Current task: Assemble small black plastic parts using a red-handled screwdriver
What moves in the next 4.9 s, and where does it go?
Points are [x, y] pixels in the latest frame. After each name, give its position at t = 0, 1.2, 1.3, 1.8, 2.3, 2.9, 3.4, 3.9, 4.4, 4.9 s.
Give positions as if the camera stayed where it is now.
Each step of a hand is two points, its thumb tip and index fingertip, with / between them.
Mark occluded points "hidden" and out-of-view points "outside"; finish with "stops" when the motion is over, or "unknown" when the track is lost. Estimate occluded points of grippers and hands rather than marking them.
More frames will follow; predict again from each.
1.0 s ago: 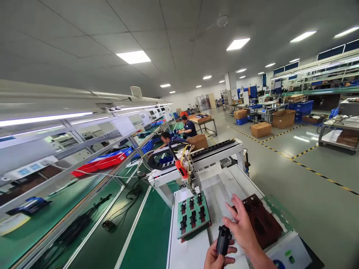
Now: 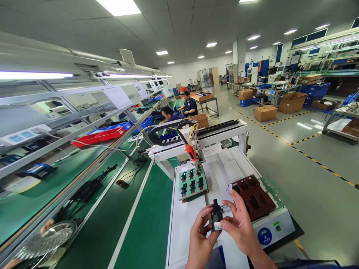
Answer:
black plastic pump housing: [217, 217] [190, 216] [189, 217] [186, 211] [186, 214] [210, 223] [201, 222] stops
black plastic pump housing: hidden hidden hidden [246, 185] [247, 182] [217, 226] [210, 220] [213, 218] [212, 219] [210, 223]
small white label: [231, 187] hidden hidden hidden hidden [222, 179] [221, 191] hidden hidden hidden
left hand: [220, 227]/[212, 210] [182, 224]/[200, 210] [182, 224]/[200, 211] [183, 217]/[195, 203] [179, 224]/[191, 205] [214, 240]/[217, 214] [213, 230]/[204, 212] [214, 229]/[206, 211] [213, 228]/[206, 212] [213, 235]/[205, 214]
right hand: [224, 219]/[232, 193] [239, 185]/[247, 174] [241, 183]/[247, 173] [242, 184]/[247, 174] [241, 181]/[248, 169] [216, 202]/[224, 182] [219, 215]/[223, 194] [214, 221]/[222, 194] [213, 222]/[223, 192] [215, 224]/[225, 199]

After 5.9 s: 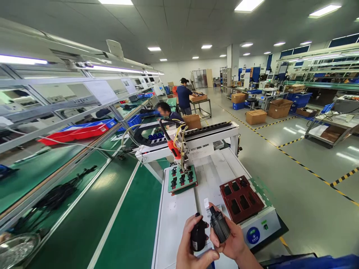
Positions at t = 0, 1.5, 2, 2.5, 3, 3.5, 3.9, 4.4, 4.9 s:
black plastic pump housing: [198, 234] [187, 233] outside outside hidden hidden hidden outside hidden
black plastic pump housing: [219, 225] [202, 228] [157, 268] outside outside hidden hidden outside hidden
small white label: [206, 203] hidden hidden hidden hidden hidden hidden outside hidden
left hand: [215, 256]/[199, 220] [203, 238]/[194, 224] unknown

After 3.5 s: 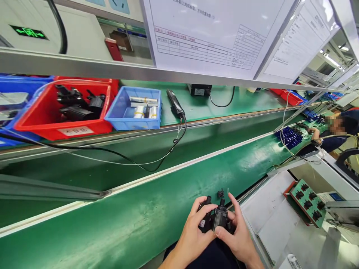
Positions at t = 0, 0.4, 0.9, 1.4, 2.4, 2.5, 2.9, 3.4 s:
black plastic pump housing: [204, 216] [191, 221] [179, 209] [173, 214] stops
black plastic pump housing: [213, 218] [197, 212] [185, 207] [179, 225] stops
black plastic pump housing: [220, 217] [206, 217] [219, 218] [222, 232] [226, 226] [227, 226] [227, 227] [224, 225]
small white label: hidden hidden [220, 195] [226, 188] [227, 237] [228, 237] [227, 237] [223, 236]
left hand: [216, 228]/[218, 210] [203, 230]/[204, 210] [189, 210]/[186, 201] [220, 251]/[217, 216] [229, 236]/[223, 217] [230, 236]/[225, 217] [230, 235]/[225, 219] [231, 244]/[223, 215]
right hand: [218, 228]/[229, 196] [203, 231]/[218, 193] [223, 195]/[219, 196] [232, 203]/[227, 190] [229, 228]/[231, 237] [229, 228]/[230, 237] [229, 229]/[231, 239] [227, 230]/[228, 232]

